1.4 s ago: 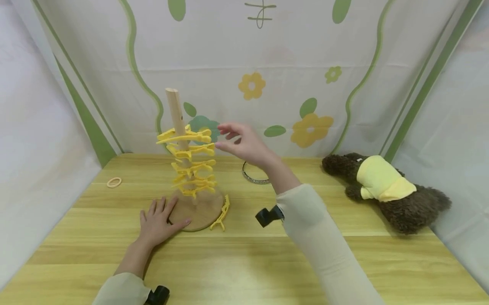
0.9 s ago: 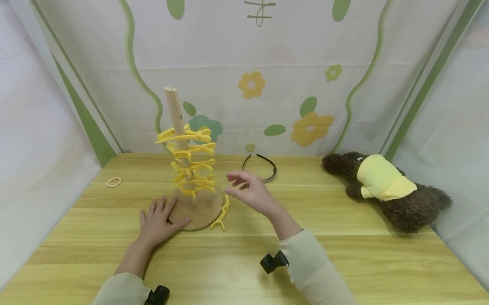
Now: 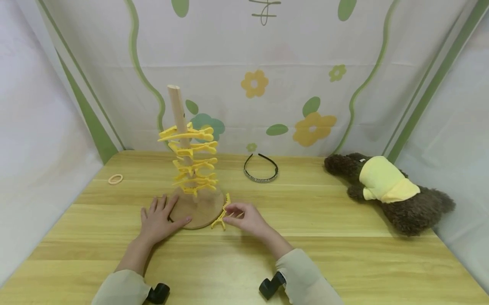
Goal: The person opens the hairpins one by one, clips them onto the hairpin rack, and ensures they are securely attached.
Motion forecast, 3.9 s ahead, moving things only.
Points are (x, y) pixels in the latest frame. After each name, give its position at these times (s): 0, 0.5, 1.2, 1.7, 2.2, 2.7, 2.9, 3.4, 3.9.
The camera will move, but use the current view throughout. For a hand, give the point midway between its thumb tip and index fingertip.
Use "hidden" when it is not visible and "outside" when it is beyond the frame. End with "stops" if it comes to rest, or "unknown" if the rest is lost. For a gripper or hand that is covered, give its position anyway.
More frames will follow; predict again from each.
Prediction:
yellow hair clip: (224, 212) (225, 211) (228, 208) (233, 203) (234, 203) (238, 200) (239, 200) (239, 195) (248, 187)
right hand: (223, 217) (221, 225) (231, 219) (235, 212) (234, 214) (241, 210) (242, 210) (245, 203) (261, 191)

